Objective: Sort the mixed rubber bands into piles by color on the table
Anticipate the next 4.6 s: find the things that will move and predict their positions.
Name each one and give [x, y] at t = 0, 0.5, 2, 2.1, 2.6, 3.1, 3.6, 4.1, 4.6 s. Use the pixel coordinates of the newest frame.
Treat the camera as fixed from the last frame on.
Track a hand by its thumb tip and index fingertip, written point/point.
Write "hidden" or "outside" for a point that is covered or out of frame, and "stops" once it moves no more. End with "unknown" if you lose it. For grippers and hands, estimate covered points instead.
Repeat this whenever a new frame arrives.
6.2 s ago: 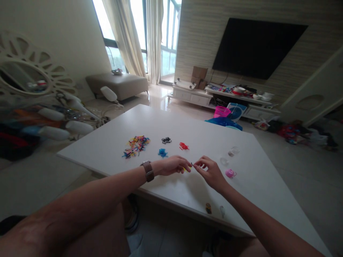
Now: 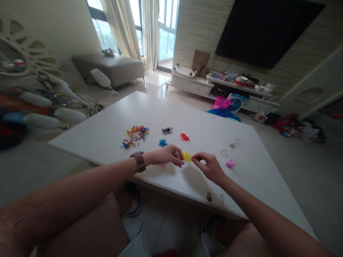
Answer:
red rubber band: [191, 159] [186, 138] hidden hidden hidden hidden hidden hidden hidden
black rubber band: hidden hidden [171, 136] [167, 133] [170, 135] [173, 138] [176, 141] [177, 142] [175, 137]
left hand: [186, 164]/[184, 161] [171, 149]/[169, 145] [172, 137]/[169, 137] [169, 133]/[166, 133] [170, 130]/[171, 128] [180, 140]/[179, 138] [175, 143]/[175, 144] [175, 141]/[175, 143] [168, 134]/[168, 135]
right hand: [193, 160]/[191, 161] [187, 136]/[187, 137] [177, 142]/[176, 138] [178, 141]/[177, 138] [180, 143]/[178, 141] [176, 144]/[176, 143] [179, 143]/[178, 145] [178, 144]/[178, 145] [182, 142]/[181, 144]

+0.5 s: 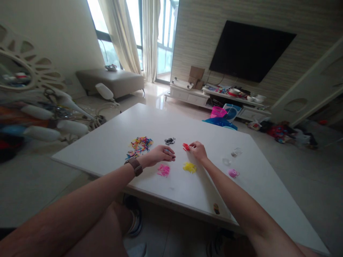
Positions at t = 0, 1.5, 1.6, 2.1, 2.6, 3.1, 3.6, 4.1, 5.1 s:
black rubber band: hidden [175, 146] [171, 143] [174, 145] [177, 148] [180, 151] [182, 152] [179, 148] [168, 139]
left hand: [177, 160]/[174, 155] [176, 148]/[174, 148] [173, 143]/[170, 143] [173, 140]/[175, 139] [185, 150]/[183, 148] [180, 154]/[180, 154] [180, 151]/[180, 153] [173, 144]/[173, 146] [168, 138]/[167, 140]
right hand: [190, 146]/[190, 147] [181, 152]/[181, 148] [182, 151]/[182, 148] [184, 153]/[183, 152] [181, 154]/[180, 153] [183, 153]/[182, 155] [183, 154]/[182, 155] [186, 152]/[185, 154] [188, 152]/[186, 153]

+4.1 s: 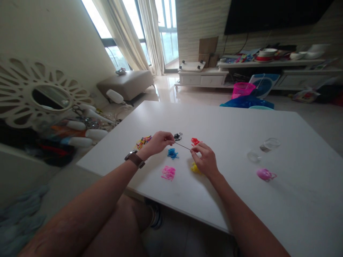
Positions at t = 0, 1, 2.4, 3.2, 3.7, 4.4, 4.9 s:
black rubber band: [183, 146] [172, 136] hidden hidden hidden hidden hidden
left hand: [174, 143]/[175, 145] [172, 135]/[171, 137] [148, 144]/[149, 143] [151, 145]/[151, 142] [175, 157]/[177, 152] [175, 153]/[178, 153] [183, 157]/[182, 158]
right hand: [192, 150]/[191, 154] [194, 150]/[192, 152] [192, 152]/[191, 155] [191, 154]/[190, 156] [184, 159]/[182, 156] [187, 156]/[185, 156] [187, 157]/[185, 157]

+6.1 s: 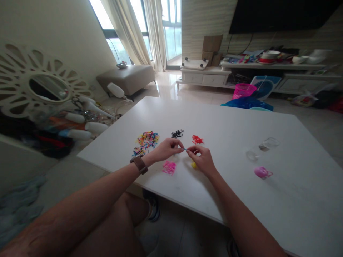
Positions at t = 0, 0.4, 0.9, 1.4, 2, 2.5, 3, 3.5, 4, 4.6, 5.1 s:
blue rubber band: [185, 150] [185, 148] [185, 148] [171, 143] hidden hidden hidden hidden hidden hidden hidden
left hand: [185, 150]/[183, 151] [184, 148]/[182, 149] [182, 147]/[180, 148] [172, 144]/[171, 145] [184, 153]/[184, 148] [186, 151]/[185, 151] [185, 151]/[185, 151] [185, 151]/[185, 150] [186, 152]/[184, 152] [184, 151]/[183, 152] [184, 151]/[184, 148]
right hand: [188, 151]/[187, 152] [189, 150]/[187, 152] [190, 149]/[189, 151] [193, 147]/[192, 147] [184, 154]/[182, 152] [187, 151]/[186, 152] stops

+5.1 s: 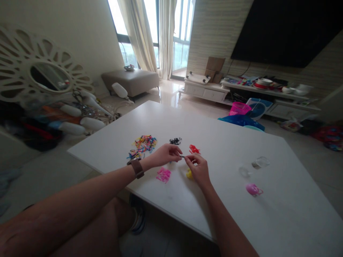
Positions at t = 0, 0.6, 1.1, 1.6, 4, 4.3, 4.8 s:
left hand: [182, 159]/[182, 156] [182, 158]/[181, 158] [182, 158]/[181, 158] [178, 150]/[177, 143] [82, 197]/[83, 204] [124, 162]/[124, 161] [141, 157]/[140, 155]

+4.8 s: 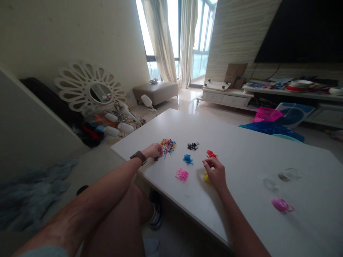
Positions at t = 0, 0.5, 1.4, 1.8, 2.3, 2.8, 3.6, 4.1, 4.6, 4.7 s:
small bunch of mixed rubber bands: hidden hidden [162, 144] [165, 145] [191, 158] [194, 162] [185, 159] [188, 163] [183, 155] [183, 157]
left hand: [162, 157]/[162, 155] [165, 146]/[163, 146] [167, 145]/[167, 144] [171, 145]/[172, 142] [196, 159]/[196, 157] [196, 161]/[198, 160] [188, 158]/[191, 158] [193, 164]/[195, 162] [186, 150]/[190, 152] [187, 154]/[191, 154]
right hand: [204, 161]/[204, 165] [205, 162]/[204, 166] [202, 163]/[202, 167] [200, 164]/[200, 168] [199, 164]/[199, 162] [199, 163]/[199, 165] [189, 169]/[188, 168] [190, 170]/[188, 170] [185, 173]/[186, 174] [188, 170]/[188, 171]

